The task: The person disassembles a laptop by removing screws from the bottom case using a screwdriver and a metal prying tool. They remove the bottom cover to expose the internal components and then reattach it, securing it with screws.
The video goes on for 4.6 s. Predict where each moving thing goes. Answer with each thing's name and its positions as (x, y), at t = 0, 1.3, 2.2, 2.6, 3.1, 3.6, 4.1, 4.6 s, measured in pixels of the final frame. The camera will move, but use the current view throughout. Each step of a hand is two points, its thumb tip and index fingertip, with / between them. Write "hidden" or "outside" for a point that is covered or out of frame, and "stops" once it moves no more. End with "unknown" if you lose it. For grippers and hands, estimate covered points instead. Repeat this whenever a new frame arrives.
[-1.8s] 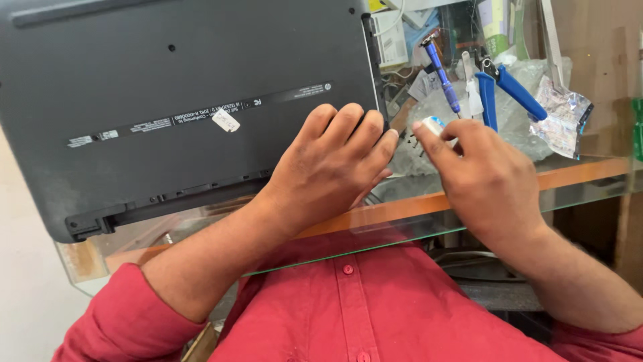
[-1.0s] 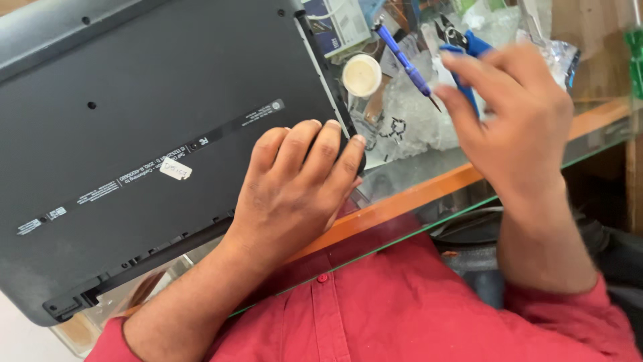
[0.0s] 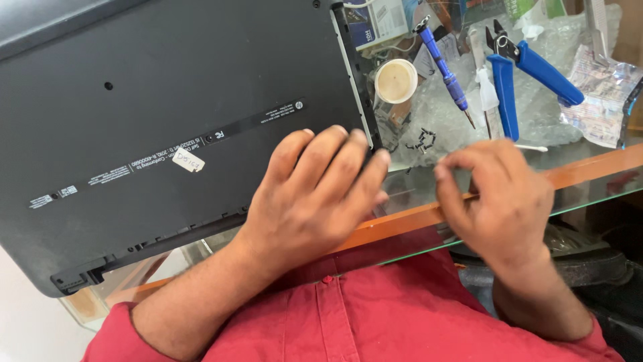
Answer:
black laptop: (176, 121) (176, 121) (176, 121) (176, 121) (178, 137) (179, 137) stops
blue screwdriver: (443, 68) (495, 189) (476, 267) (469, 247) (428, 194) (424, 191) (429, 190) (430, 187)
small black screw: (440, 161) (337, 230) (365, 231) hidden hidden hidden hidden hidden
left hand: (381, 189)/(383, 156) (340, 231)/(327, 227) (363, 239)/(356, 231) (369, 220)/(364, 210) (368, 186)/(369, 165) stops
right hand: (437, 168)/(447, 165) (506, 162)/(498, 153) (447, 228)/(455, 208) (452, 226)/(498, 207) (434, 188)/(496, 185) (429, 186)/(488, 181) (437, 176)/(501, 173) (435, 176)/(501, 172)

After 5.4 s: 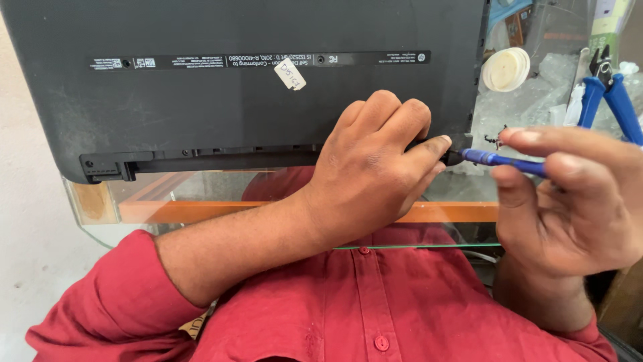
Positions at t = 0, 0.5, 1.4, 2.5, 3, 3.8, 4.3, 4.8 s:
black laptop: (251, 66) (250, 70) (252, 72) (253, 76) (253, 78) (255, 74) (270, 56) (270, 56)
blue screwdriver: (517, 164) (517, 168) (515, 169) (524, 174) (523, 181) (562, 188) (571, 181) (553, 199)
left hand: (438, 170)/(444, 142) (434, 158)/(439, 141) (441, 158)/(445, 141) (439, 157)/(447, 140) (440, 156)/(448, 140) (441, 164)/(450, 132) (439, 156)/(430, 164) (407, 119)/(381, 115)
right hand: (495, 169)/(550, 153) (499, 168)/(550, 152) (499, 170)/(544, 161) (501, 170)/(561, 172) (500, 185)/(549, 186) (571, 205)/(585, 203) (601, 218)/(590, 207) (599, 244)/(572, 223)

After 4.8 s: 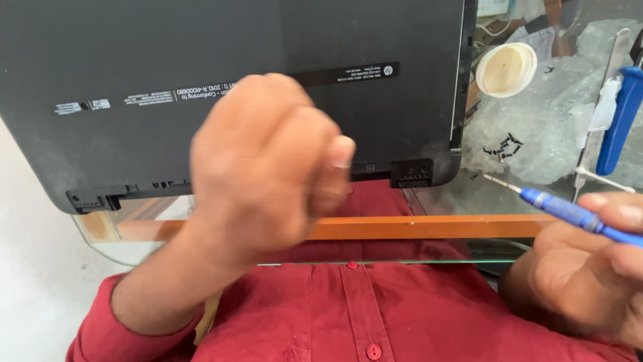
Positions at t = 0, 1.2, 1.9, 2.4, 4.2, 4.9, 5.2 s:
blue screwdriver: (573, 213) (523, 314) (509, 260) (515, 250) hidden (356, 309) (325, 301)
left hand: (367, 147)/(336, 143) (382, 158)/(348, 157) (384, 168)/(349, 156) (384, 178)/(348, 162) (105, 237)/(64, 244) (93, 177)/(49, 183) (91, 181)/(43, 185)
right hand: (623, 274)/(595, 242) (545, 313)/(555, 311) (509, 251)/(546, 276) (502, 239)/(558, 292) unknown

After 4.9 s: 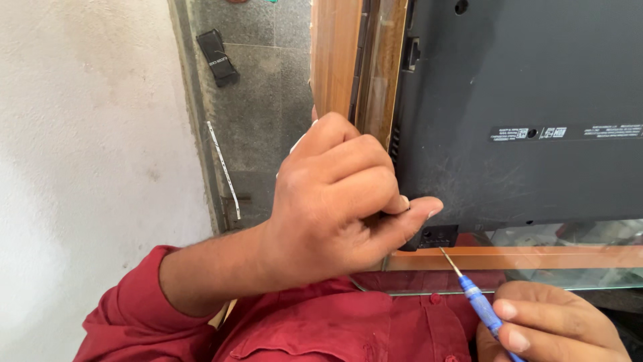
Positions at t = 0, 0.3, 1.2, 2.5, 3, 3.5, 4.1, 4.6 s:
black laptop: (527, 106) (527, 106) (527, 106) (527, 106) (527, 106) (527, 106) (527, 106) (539, 118)
blue screwdriver: (487, 314) (489, 312) (502, 323) (511, 338) (488, 330) (517, 317) (523, 306) (509, 313)
small black screw: hidden (409, 210) (405, 210) (426, 306) (443, 277) (451, 263) (452, 246) (447, 234)
left hand: (435, 207)/(383, 214) (438, 213)/(382, 217) (433, 219)/(383, 208) (415, 311)/(417, 317) (420, 290)/(450, 321) (436, 281)/(450, 254) (428, 250)/(448, 212) (419, 234)/(431, 189)
right hand: (519, 318)/(513, 308) (510, 316)/(517, 304) (488, 333)/(521, 323) (524, 344)/(509, 340) (498, 312)/(515, 318) (532, 336)/(561, 340) (512, 316)/(552, 305) (503, 333)/(554, 326)

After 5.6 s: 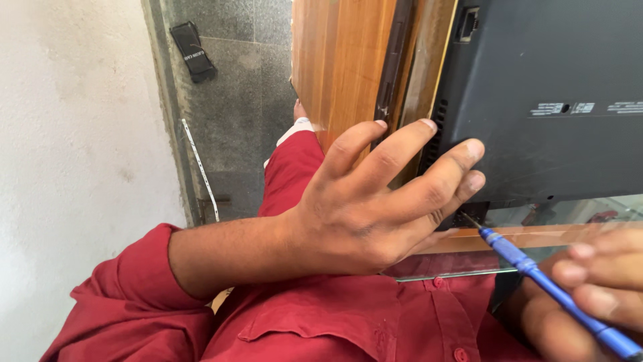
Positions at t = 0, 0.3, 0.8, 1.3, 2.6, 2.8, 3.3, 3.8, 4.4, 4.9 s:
black laptop: (553, 101) (552, 101) (561, 110) (583, 110) (642, 73) stops
blue screwdriver: (548, 285) (549, 281) (590, 284) hidden outside (627, 246) (549, 230) (576, 253) outside outside
small black screw: hidden hidden hidden hidden outside (586, 234) (502, 224) (550, 242) outside hidden
left hand: (462, 183)/(438, 180) (462, 184)/(463, 169) (457, 237)/(465, 170) (438, 214)/(444, 181) (581, 255)/(585, 253) (595, 271)/(610, 265) (529, 252)/(544, 245) (551, 257)/(560, 249) (550, 234)/(539, 225) outside
right hand: (545, 318)/(583, 299) (554, 300)/(579, 281) (604, 330)/(599, 303) unknown

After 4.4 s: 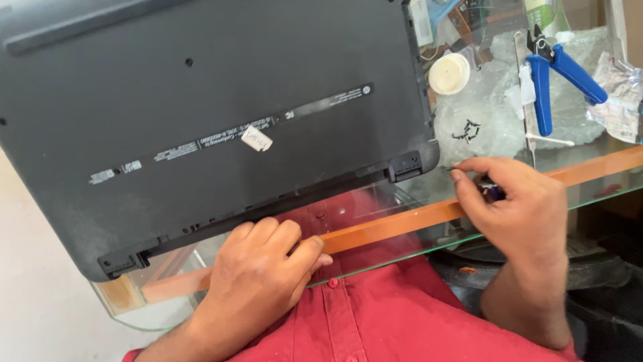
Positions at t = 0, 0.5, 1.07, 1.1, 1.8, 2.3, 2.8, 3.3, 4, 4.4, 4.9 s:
black laptop: (221, 111) (221, 111) (224, 72) (225, 72) (231, 64) (226, 57) (242, 55) (247, 47) (245, 81) (235, 121) (221, 149)
blue screwdriver: (489, 190) (481, 182) (437, 188) (436, 188) (430, 187) (447, 177) (458, 212) (457, 218) (492, 240) (445, 283) (419, 242)
left hand: (327, 260)/(308, 254) (353, 217)/(371, 183) (408, 181)/(411, 142) (407, 179)/(409, 142) (409, 177)/(404, 141) (403, 176)/(402, 135) (399, 168)/(400, 138) (403, 166)/(404, 140) (384, 217)/(387, 192) (368, 250)/(362, 231) (369, 238)/(377, 211)
right hand: (457, 172)/(462, 162) (436, 176)/(449, 143) (411, 181)/(413, 144) (410, 181)/(413, 143) (409, 182)/(407, 148) (420, 168)/(415, 134) (444, 172)/(423, 126) (440, 170)/(413, 139) (493, 248)/(487, 197) (443, 289)/(432, 280) (391, 269)/(390, 250)

